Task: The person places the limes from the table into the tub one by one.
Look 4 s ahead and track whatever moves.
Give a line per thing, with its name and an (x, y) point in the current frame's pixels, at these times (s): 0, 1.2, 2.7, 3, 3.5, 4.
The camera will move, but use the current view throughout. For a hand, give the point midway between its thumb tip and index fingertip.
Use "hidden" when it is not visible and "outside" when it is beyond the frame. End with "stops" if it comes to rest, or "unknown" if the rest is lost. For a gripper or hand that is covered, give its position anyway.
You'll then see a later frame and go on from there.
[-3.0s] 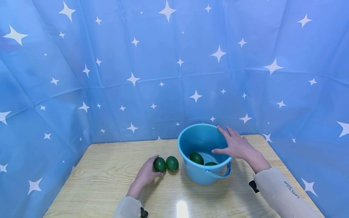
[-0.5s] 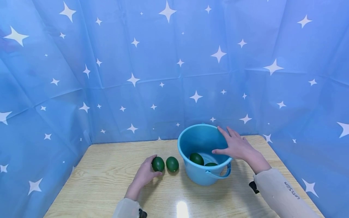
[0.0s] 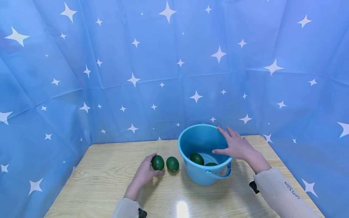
dark green lime: (158, 163) (158, 160) (159, 157) (159, 157) stops
left hand: (163, 163) (163, 160) (164, 157) stops

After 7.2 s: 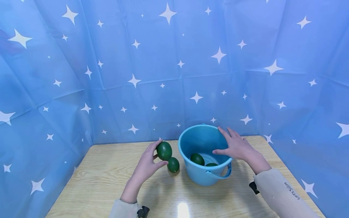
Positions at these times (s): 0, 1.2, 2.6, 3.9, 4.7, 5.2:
dark green lime: (164, 151) (166, 149) (169, 148) (172, 148) (174, 148) (175, 148)
left hand: (169, 150) (171, 149) (174, 148) (178, 148) (180, 148) (181, 147)

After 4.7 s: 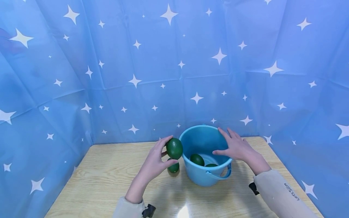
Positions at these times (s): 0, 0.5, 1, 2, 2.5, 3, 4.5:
dark green lime: (174, 148) (176, 148) (177, 147) (179, 146) (181, 146) (183, 145) (188, 144)
left hand: (180, 148) (181, 148) (183, 147) (186, 147) (187, 145) (189, 144) (193, 144)

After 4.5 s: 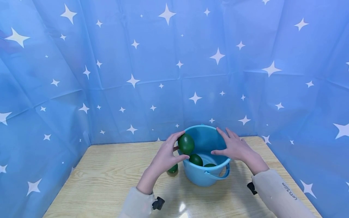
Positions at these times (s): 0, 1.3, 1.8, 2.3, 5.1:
dark green lime: (186, 144) (190, 144) (191, 144) (192, 143) (200, 143)
left hand: (192, 144) (195, 143) (196, 143) (198, 143) (205, 142)

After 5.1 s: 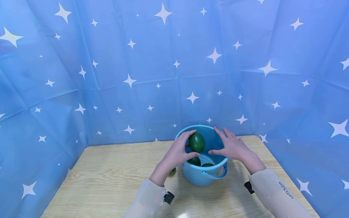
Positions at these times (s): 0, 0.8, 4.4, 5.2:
dark green lime: (197, 143) (199, 155) stops
left hand: (202, 142) (204, 141) (186, 142) (181, 143)

